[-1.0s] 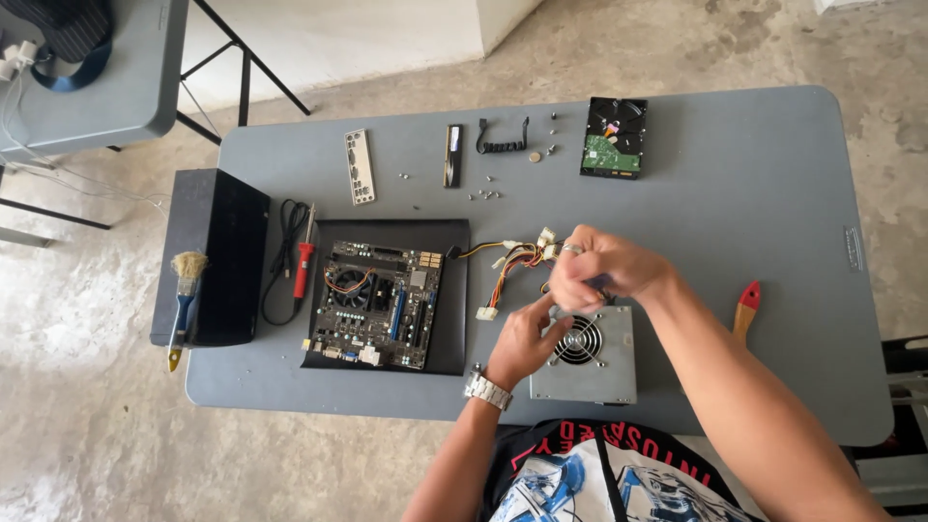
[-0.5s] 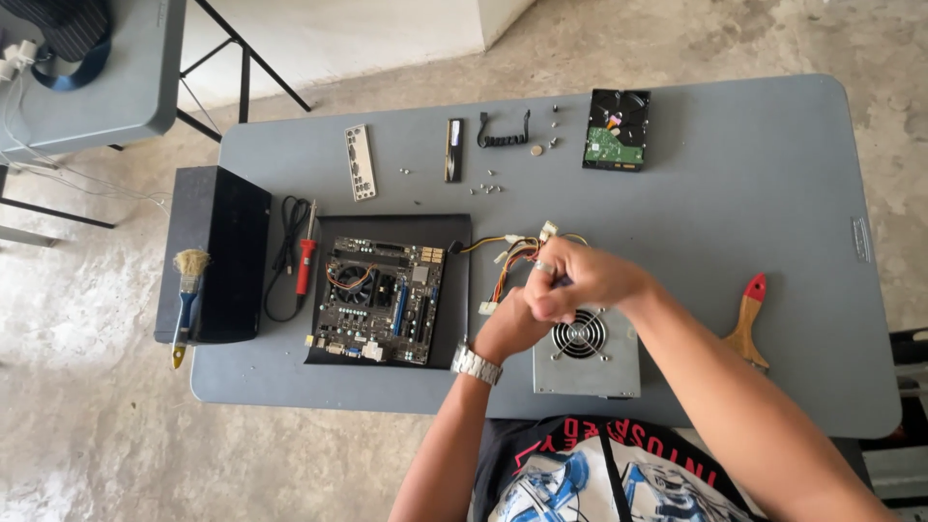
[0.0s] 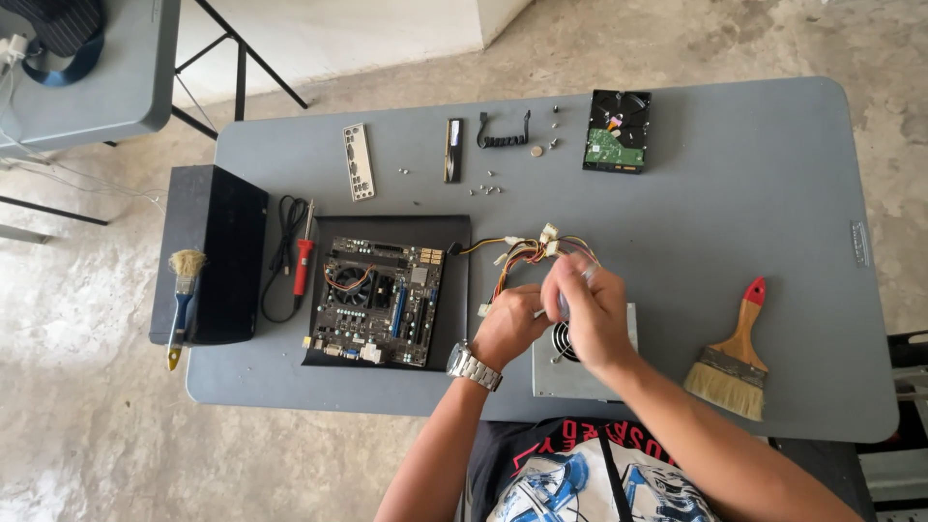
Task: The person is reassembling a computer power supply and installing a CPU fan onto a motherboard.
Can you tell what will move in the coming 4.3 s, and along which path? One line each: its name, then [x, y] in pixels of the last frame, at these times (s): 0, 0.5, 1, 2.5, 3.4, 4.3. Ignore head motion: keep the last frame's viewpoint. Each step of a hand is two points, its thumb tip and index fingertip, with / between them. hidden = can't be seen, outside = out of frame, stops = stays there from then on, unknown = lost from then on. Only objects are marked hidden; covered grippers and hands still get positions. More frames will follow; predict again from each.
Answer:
screwdriver with translucent purple handle: [567, 287] [562, 276] [557, 283] [650, 344] [578, 370] [586, 402]
left hand: [561, 313]/[545, 319] [562, 298]/[541, 303] [562, 308]/[545, 312] [497, 343]/[511, 341] [555, 371]/[550, 360] [561, 378]/[535, 382]
right hand: [560, 257]/[546, 312] [517, 283]/[541, 252] [577, 265]/[549, 235] [681, 302]/[674, 332] [565, 378]/[562, 392] [540, 368]/[590, 411]

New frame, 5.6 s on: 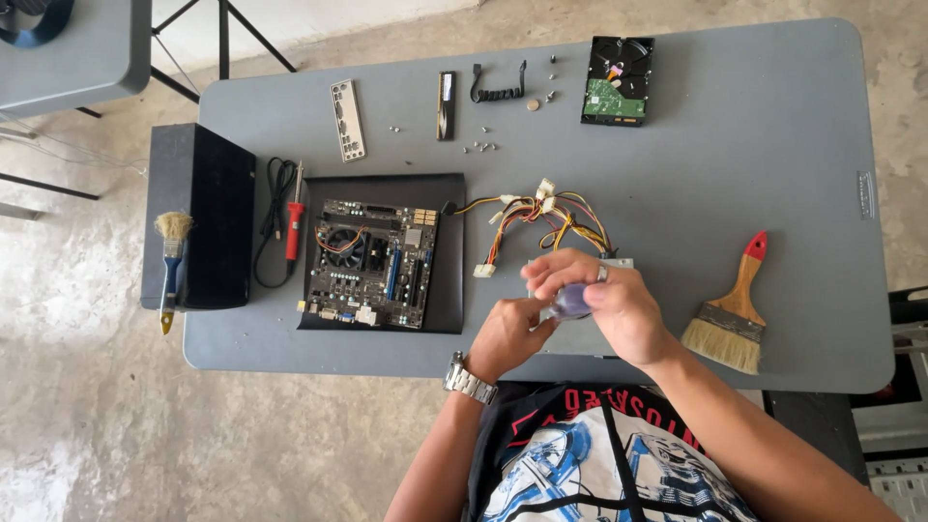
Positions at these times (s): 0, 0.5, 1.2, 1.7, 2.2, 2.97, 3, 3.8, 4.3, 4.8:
screwdriver with translucent purple handle: [563, 306] [570, 315] [640, 277] [687, 311] [729, 286] [615, 288] [622, 286] [759, 303] [795, 478] [785, 438]
round wire fan grille: [579, 290] [579, 290] [579, 290] [579, 290] [577, 286] [616, 343] [621, 342] [717, 220] stops
left hand: [552, 324]/[543, 320] [564, 327]/[539, 322] [555, 332]/[547, 319] [550, 318]/[543, 322] [549, 311]/[544, 314] [573, 304]/[583, 328] [575, 301]/[586, 326] [529, 285]/[521, 292] [656, 188]/[663, 192] [686, 189]/[703, 168]
right hand: [584, 291]/[538, 296] [567, 325]/[573, 300] [665, 246]/[646, 245] [770, 286]/[744, 297] [702, 293]/[700, 268] [601, 309]/[611, 305] [604, 306]/[615, 301] [754, 260]/[749, 251] [856, 469]/[821, 454] [809, 427]/[788, 430]

